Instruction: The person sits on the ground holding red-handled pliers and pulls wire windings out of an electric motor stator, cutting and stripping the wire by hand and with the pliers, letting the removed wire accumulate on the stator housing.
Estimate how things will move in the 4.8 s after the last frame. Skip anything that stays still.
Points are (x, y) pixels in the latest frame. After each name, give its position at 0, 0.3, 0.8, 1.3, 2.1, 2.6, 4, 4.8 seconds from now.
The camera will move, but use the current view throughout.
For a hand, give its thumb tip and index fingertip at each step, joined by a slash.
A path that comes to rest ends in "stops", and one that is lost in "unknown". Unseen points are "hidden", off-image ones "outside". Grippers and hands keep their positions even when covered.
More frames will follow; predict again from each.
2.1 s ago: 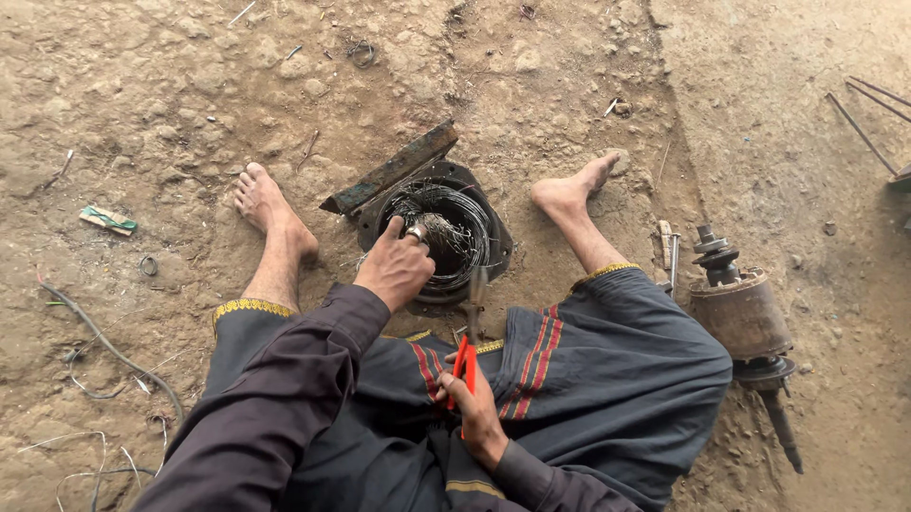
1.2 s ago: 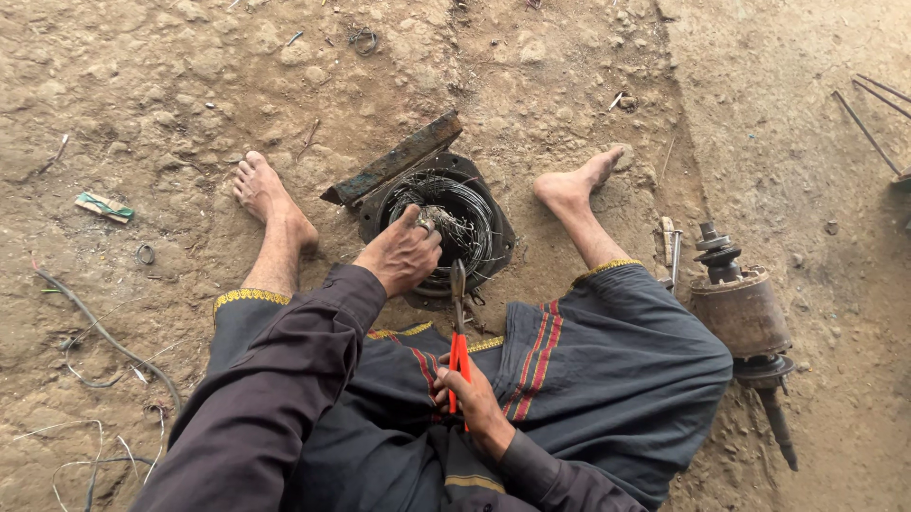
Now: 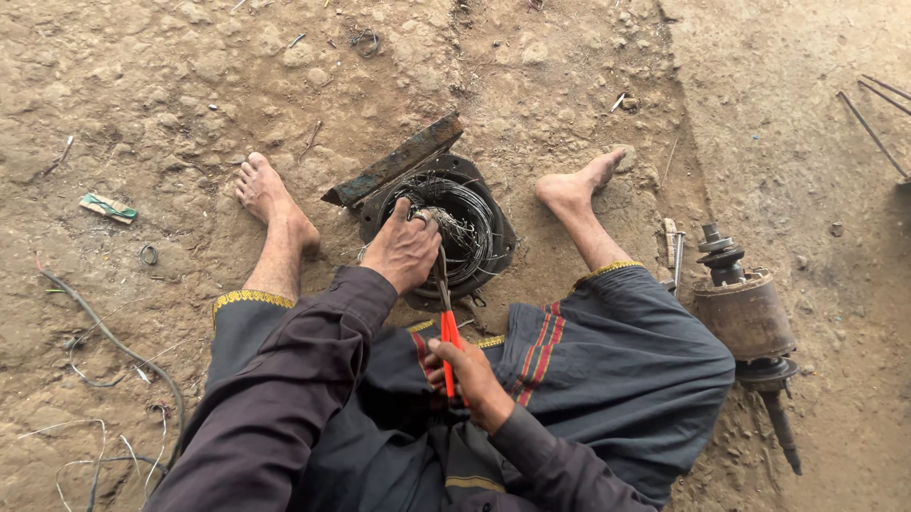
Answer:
red-handled pliers: (447, 320) (443, 321) (444, 320) (444, 321) (466, 325) (470, 322) (450, 324) (449, 319)
left hand: (438, 241)/(432, 237) (437, 241)/(428, 241) (423, 262)/(423, 251) (425, 254)/(421, 257) (433, 255)/(419, 262) (386, 219)/(406, 183) (429, 245)/(423, 252) (431, 243)/(423, 255)
right hand: (431, 338)/(425, 350) (426, 338)/(425, 343) (432, 342)/(426, 346) (424, 339)/(426, 347) (441, 342)/(438, 345) (448, 346)/(445, 344) (436, 356)/(436, 349) (433, 337)/(429, 346)

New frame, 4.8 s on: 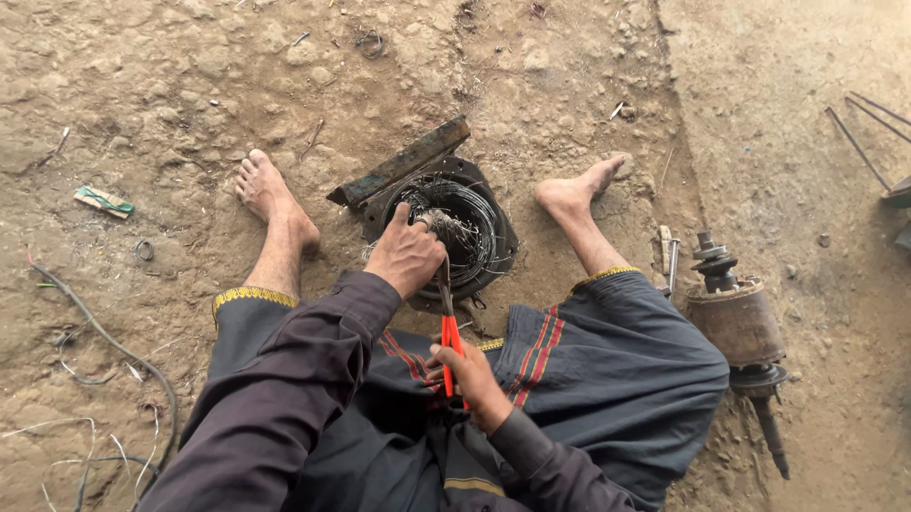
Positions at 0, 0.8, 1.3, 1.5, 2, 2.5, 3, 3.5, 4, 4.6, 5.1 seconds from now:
red-handled pliers: (448, 321) (444, 320) (473, 322) (475, 320) (469, 326) (463, 323) (396, 330) (481, 342) (480, 346) (471, 355) (459, 357)
left hand: (433, 246)/(424, 258) (431, 248)/(425, 258) (413, 215)/(425, 204) (406, 222)/(415, 212) (423, 251)/(418, 258) (410, 155)/(405, 149) (419, 157)/(414, 151) (426, 244)/(422, 248) (430, 257)/(415, 267) (429, 258)/(416, 265) (433, 244)/(427, 249)
right hand: (432, 339)/(427, 348) (424, 338)/(433, 340) (448, 338)/(447, 333) (454, 334)/(451, 328) (447, 350)/(447, 335) (432, 342)/(439, 330) (390, 373)/(407, 338) (459, 387)/(453, 351) (474, 384)/(457, 360) (469, 392)/(449, 385) (465, 406)/(441, 388)

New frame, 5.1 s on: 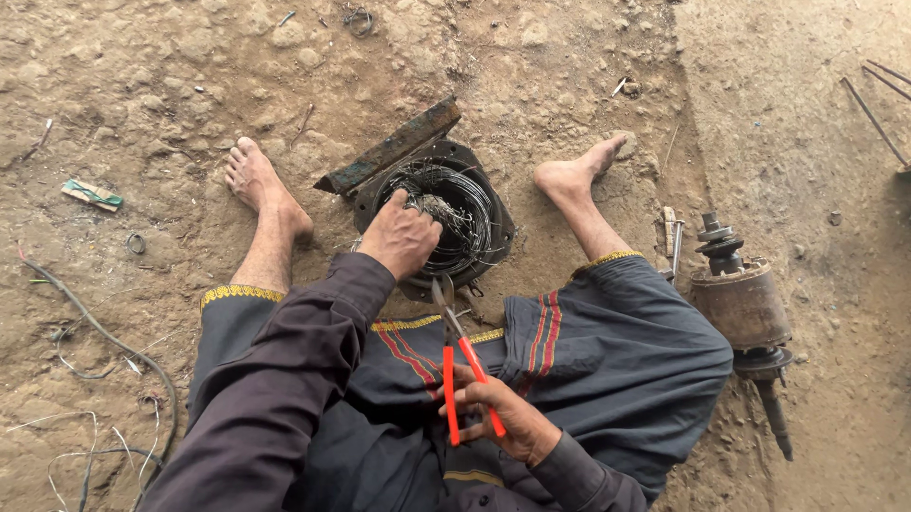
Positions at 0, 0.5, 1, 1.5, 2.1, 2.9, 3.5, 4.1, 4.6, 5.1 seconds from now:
red-handled pliers: (457, 346) (461, 349) (454, 332) (450, 327) (441, 307) (448, 320) (466, 322) (435, 299) (447, 334) (457, 342)
left hand: (429, 231)/(423, 236) (423, 238)/(417, 246) (430, 233)/(423, 240) (430, 236)/(425, 240) (427, 241)/(423, 249) (431, 221)/(426, 228) (407, 231)/(403, 230) (373, 186)/(341, 208) (417, 205)/(393, 202) (426, 242)/(416, 253)
right hand: (463, 396)/(439, 377) (469, 412)/(444, 365) (460, 380)/(448, 342) (443, 375)/(442, 343) (428, 331)/(423, 343) (427, 342)/(426, 343) (435, 347)/(439, 336) (404, 340)/(417, 322) (427, 385)/(427, 359) (446, 392)/(431, 374)

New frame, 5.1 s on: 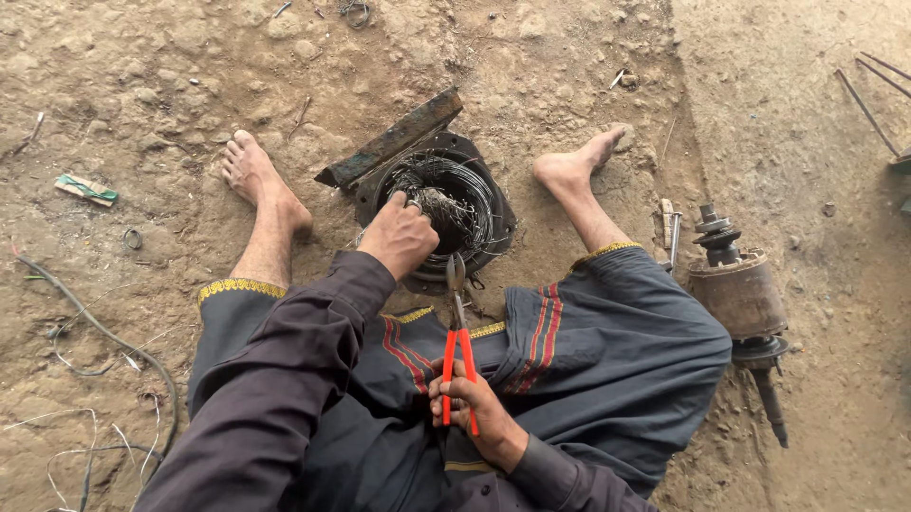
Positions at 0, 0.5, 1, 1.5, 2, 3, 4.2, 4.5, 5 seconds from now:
red-handled pliers: (458, 334) (457, 336) (456, 336) (455, 335) (453, 335) (452, 335) (439, 304) stops
left hand: (426, 235)/(416, 246) (437, 234)/(421, 238) (435, 238)/(423, 241) (427, 237)/(424, 240) (431, 235)/(422, 240) (438, 233)/(429, 230) (423, 240)/(420, 234) stops
right hand: (448, 385)/(433, 367) (446, 383)/(430, 367) (448, 381)/(432, 366) (446, 382)/(432, 365) (444, 381)/(429, 365) (442, 379)/(428, 364) (424, 325)/(417, 327) (418, 318)/(416, 328) (424, 326)/(420, 329)

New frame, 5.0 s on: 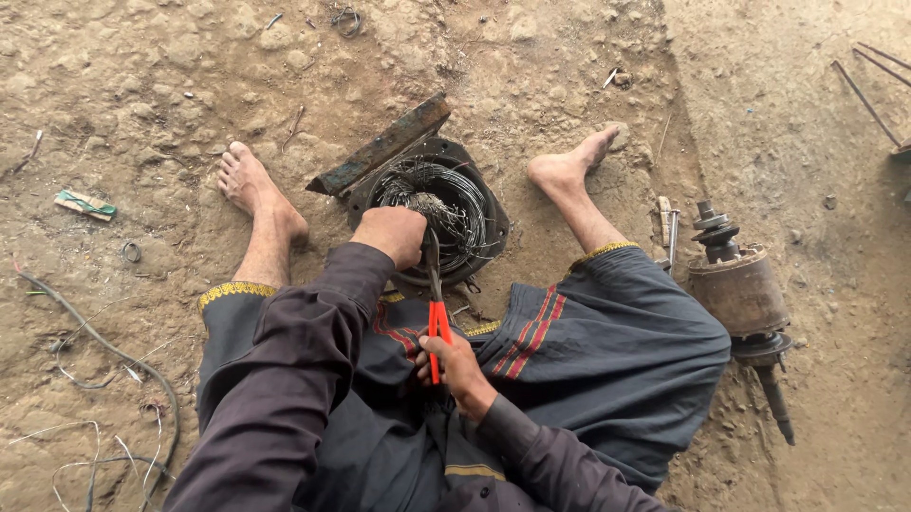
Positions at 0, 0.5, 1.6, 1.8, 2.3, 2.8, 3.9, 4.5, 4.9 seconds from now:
red-handled pliers: (437, 304) (434, 307) (447, 311) (400, 321) (406, 345) (421, 327) (393, 301) (470, 312) (432, 315)
left hand: (415, 245)/(415, 237) (409, 244)/(415, 236) (406, 192)/(405, 182) (396, 166)/(396, 153) (399, 169)/(397, 155) (402, 170)/(395, 156) (362, 158)/(364, 150) (406, 234)/(383, 151) (368, 211)/(406, 128)
right hand: (421, 332)/(417, 334) (417, 332)/(415, 340) (423, 340)/(424, 338) (400, 367)/(409, 342) (391, 382)/(398, 349) (405, 368)/(396, 355) (386, 350)/(366, 338) (448, 357)/(451, 332) (427, 367)/(423, 342)

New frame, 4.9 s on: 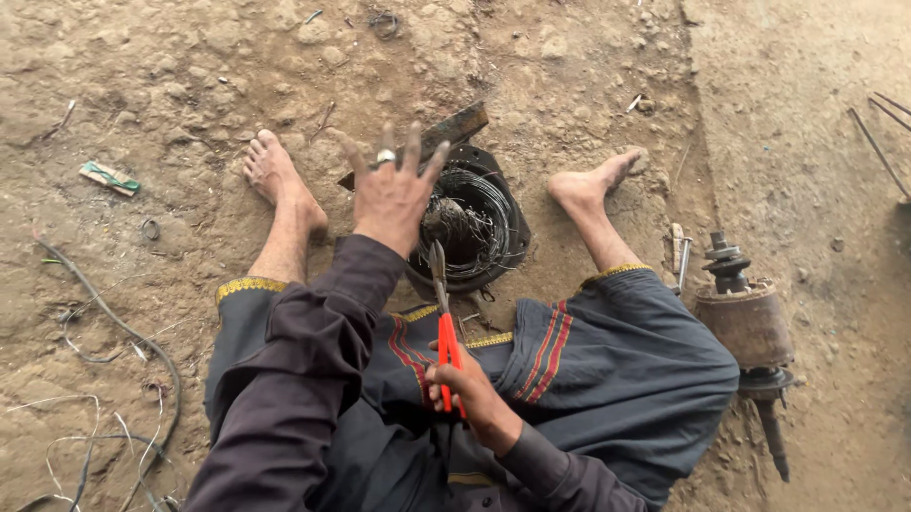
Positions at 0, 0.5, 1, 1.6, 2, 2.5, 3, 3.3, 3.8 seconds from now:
red-handled pliers: (446, 320) (487, 321) (487, 333) (479, 340) (450, 326) (444, 307) (446, 307) (449, 307) (475, 323)
left hand: (394, 211)/(441, 133) (397, 203)/(437, 149) (454, 255)/(454, 259) (446, 235)/(439, 238) (446, 224)/(444, 230) (420, 279)/(423, 254) (416, 287)/(410, 265) (417, 257)/(411, 241) (413, 252)/(413, 242)
right hand: (438, 372)/(433, 346) (464, 364)/(467, 346) (471, 385)/(471, 349) (468, 393)/(461, 358) (440, 370)/(426, 352) (437, 330)/(424, 341) (428, 326)/(429, 329) (440, 336)/(425, 333) (453, 343)/(449, 333)

